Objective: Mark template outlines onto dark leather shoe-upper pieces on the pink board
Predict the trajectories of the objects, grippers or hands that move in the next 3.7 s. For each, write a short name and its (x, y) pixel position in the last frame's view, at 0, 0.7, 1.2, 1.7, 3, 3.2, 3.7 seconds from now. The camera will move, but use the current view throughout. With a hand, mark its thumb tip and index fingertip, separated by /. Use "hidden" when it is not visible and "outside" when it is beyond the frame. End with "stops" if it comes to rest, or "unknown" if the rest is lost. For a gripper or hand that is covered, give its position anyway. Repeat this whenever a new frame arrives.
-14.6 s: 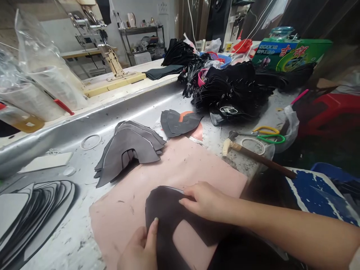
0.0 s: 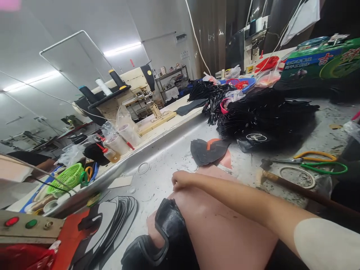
white marking pen: hidden hidden hidden (208, 244) (205, 259) (206, 255) (197, 257)
right hand: (174, 192)/(176, 189) (169, 198)/(171, 195) (175, 180)/(180, 182) (198, 252)/(196, 257) outside (195, 266)/outside (186, 265)/(184, 269)

